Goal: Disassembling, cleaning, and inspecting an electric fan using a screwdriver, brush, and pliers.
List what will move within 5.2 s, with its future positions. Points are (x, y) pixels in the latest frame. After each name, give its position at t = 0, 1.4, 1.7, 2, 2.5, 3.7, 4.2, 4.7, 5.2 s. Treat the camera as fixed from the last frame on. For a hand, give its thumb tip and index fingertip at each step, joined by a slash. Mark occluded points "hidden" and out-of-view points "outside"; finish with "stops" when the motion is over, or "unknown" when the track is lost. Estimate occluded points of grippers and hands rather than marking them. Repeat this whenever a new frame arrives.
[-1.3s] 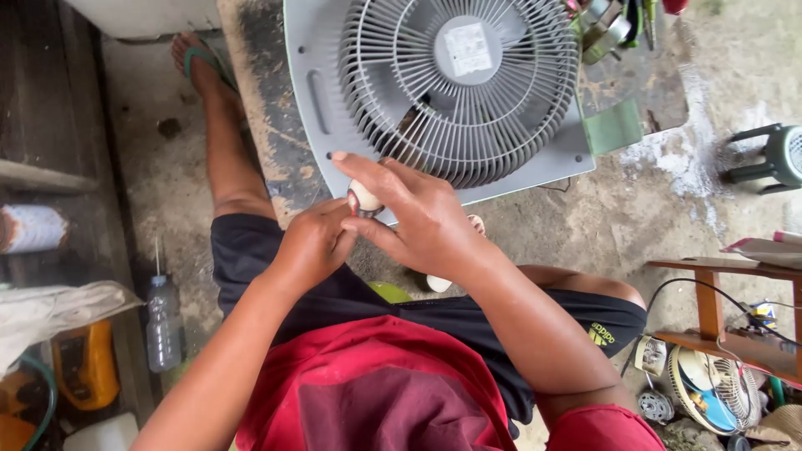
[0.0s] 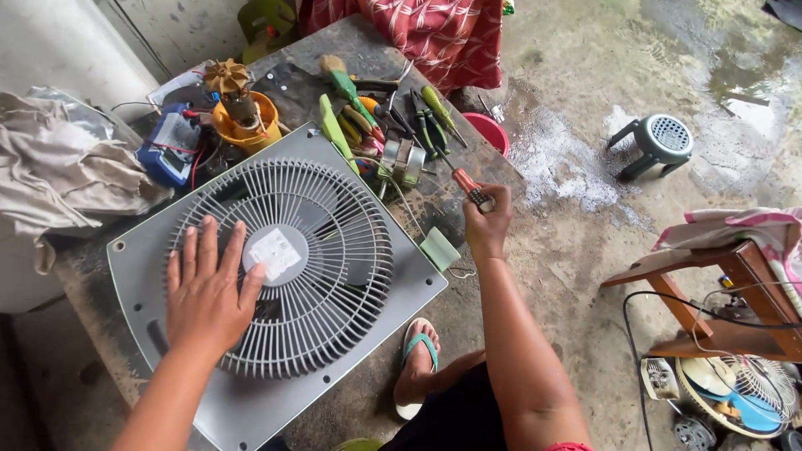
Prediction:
red-handled screwdriver: (465, 182) (446, 185) stops
lime-green screwdriver: (440, 110) (464, 163) (461, 171) (472, 153) (380, 278) outside outside outside hidden
left hand: (261, 270)/(238, 226) (256, 272)/(237, 229) (252, 275)/(233, 231) (252, 279)/(227, 234) (254, 272)/(232, 239) outside/(168, 427) outside/(203, 447) outside outside
right hand: (466, 202)/(480, 194) (504, 192)/(511, 187) (489, 194)/(491, 186) (493, 193)/(497, 198) (396, 314)/(409, 304) outside outside outside outside

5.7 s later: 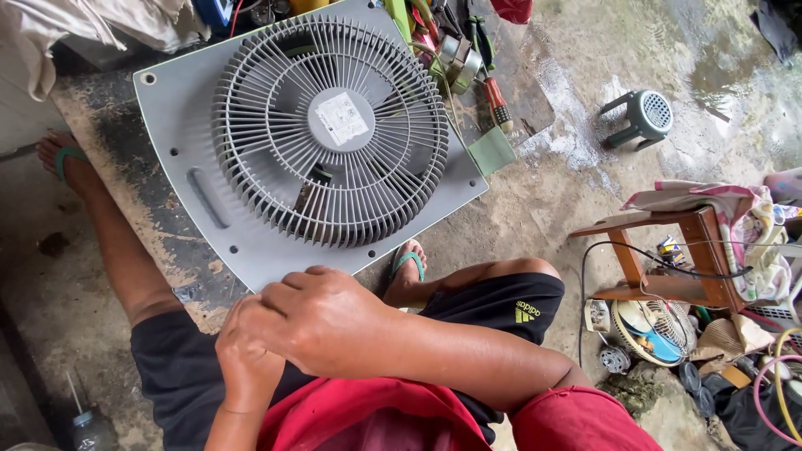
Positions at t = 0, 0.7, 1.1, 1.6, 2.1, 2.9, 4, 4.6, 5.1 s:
lime-green screwdriver: hidden hidden (249, 310) (259, 316) (247, 319) (279, 299) (290, 302) (276, 310) (291, 300)
left hand: (277, 311)/(273, 307) (268, 312)/(268, 301) (273, 305)/(265, 289) (268, 317)/(260, 319) (268, 309)/(259, 294) (290, 300)/(293, 293) (292, 303)/(283, 308) (289, 305)/(289, 294) (291, 298)/(282, 306)
right hand: (269, 316)/(258, 322) (252, 338)/(223, 332) (261, 301)/(235, 312) (264, 348)/(257, 303) (268, 302)/(224, 317) (237, 326)/(226, 306) (240, 332)/(233, 289) (241, 338)/(215, 323) (233, 329)/(272, 308)

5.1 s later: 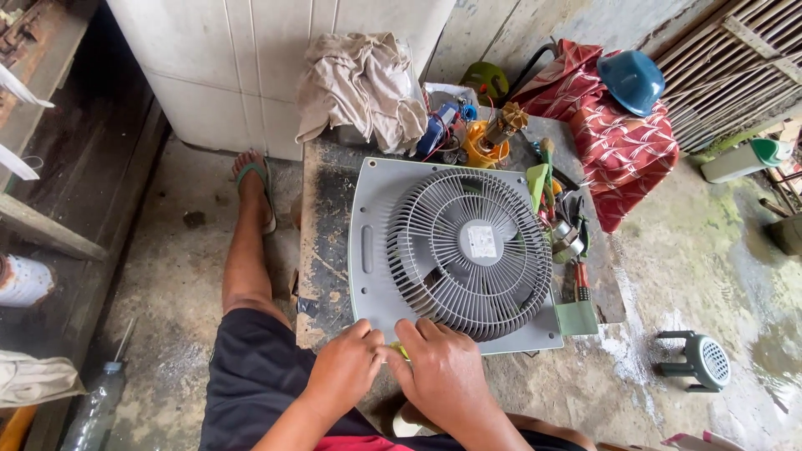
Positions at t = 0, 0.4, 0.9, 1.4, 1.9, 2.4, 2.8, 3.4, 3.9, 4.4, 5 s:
lime-green screwdriver: (400, 351) (392, 357) (407, 345) (405, 346) (417, 350) (544, 352) (557, 374) (641, 329) (598, 288) stops
left hand: (379, 351)/(371, 354) (374, 358)/(371, 353) (378, 366)/(376, 349) (378, 362)/(375, 346) (378, 353)/(373, 354) (341, 212)/(340, 214) (346, 178)/(345, 177) (350, 192)/(340, 177) (396, 276)/(384, 246) (382, 258)/(384, 234) (374, 244)/(377, 228)
right hand: (381, 347)/(409, 346) (396, 363)/(395, 351) (408, 351)/(406, 328) (404, 351)/(399, 332) (429, 360)/(419, 340) (551, 356)/(567, 348) (575, 384)/(589, 374) (643, 343)/(663, 351) (595, 297)/(605, 301) (599, 308)/(608, 305) (606, 303)/(618, 298)

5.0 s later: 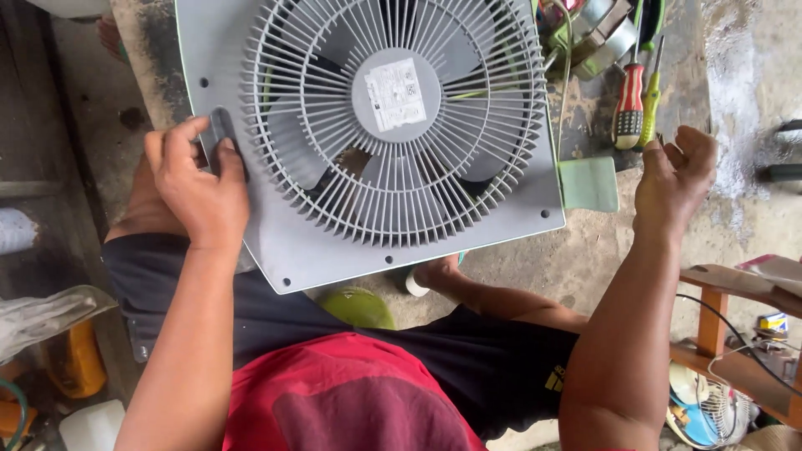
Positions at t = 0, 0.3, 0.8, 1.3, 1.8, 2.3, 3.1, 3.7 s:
gray fan grille cover: (386, 110) (386, 110) (386, 110) (386, 110) (383, 120) (390, 123) (376, 119) (376, 134)
left hand: (219, 148)/(208, 123) (220, 147)/(209, 123) (225, 153)/(213, 125) (224, 154)/(214, 127) (223, 153)/(207, 131) (194, 159)/(208, 139) (199, 161)/(212, 144) (216, 163)/(227, 152)
right hand: (654, 143)/(678, 131) (658, 127)/(672, 110) (585, 131)/(595, 116) (516, 122)/(560, 66) (332, 199)/(353, 183) (308, 196)/(311, 152) (341, 185)/(321, 142) (303, 202)/(284, 178)

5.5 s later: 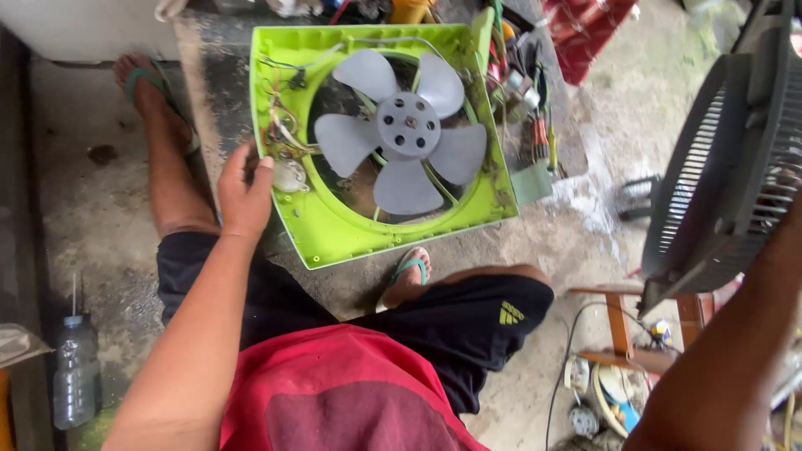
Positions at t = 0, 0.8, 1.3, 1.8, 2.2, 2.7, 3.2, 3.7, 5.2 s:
gray fan grille cover: (727, 163) (587, 247) (575, 236) (571, 237) (710, 101) outside outside outside outside
left hand: (266, 160)/(257, 141) (265, 161)/(261, 143) (264, 158)/(250, 145) (263, 162)/(252, 147) (265, 165)/(247, 151) (269, 149)/(265, 137) (267, 180)/(258, 169) (270, 165)/(259, 149) (268, 154)/(261, 140)
right hand: (789, 182)/(793, 169) (590, 266)/(592, 257) (581, 257)/(586, 251) (579, 254)/(584, 248) (703, 122)/(711, 107) outside outside outside (494, 131)/(493, 119)

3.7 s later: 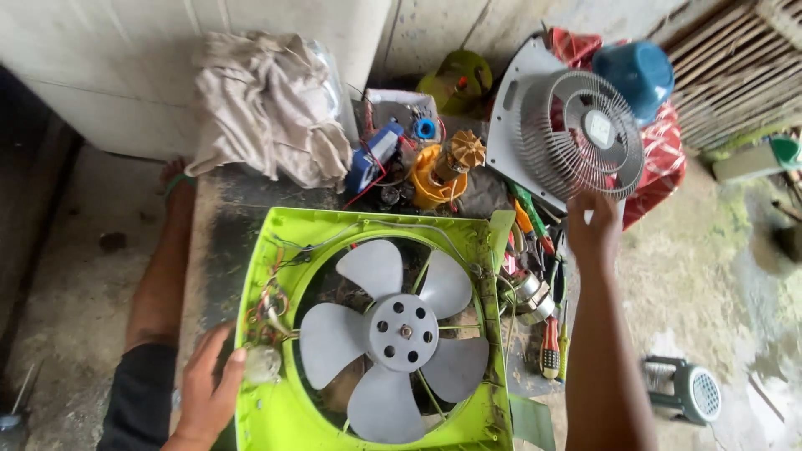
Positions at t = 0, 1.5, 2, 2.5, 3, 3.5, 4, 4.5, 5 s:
left hand: (239, 351)/(236, 324) (239, 342)/(239, 321) (233, 342)/(232, 322) (232, 341)/(234, 321) (231, 341)/(232, 321) (238, 339)/(233, 318) (338, 358)/(345, 322) (403, 377)/(408, 313) (417, 377)/(407, 315)
right hand: (575, 202)/(576, 207) (490, 362)/(491, 352) (407, 365)/(439, 325) (398, 375)/(439, 345) (372, 366)/(427, 299) (368, 372)/(421, 303) (399, 338)/(412, 336) (433, 346)/(445, 340) (577, 359)/(582, 353)

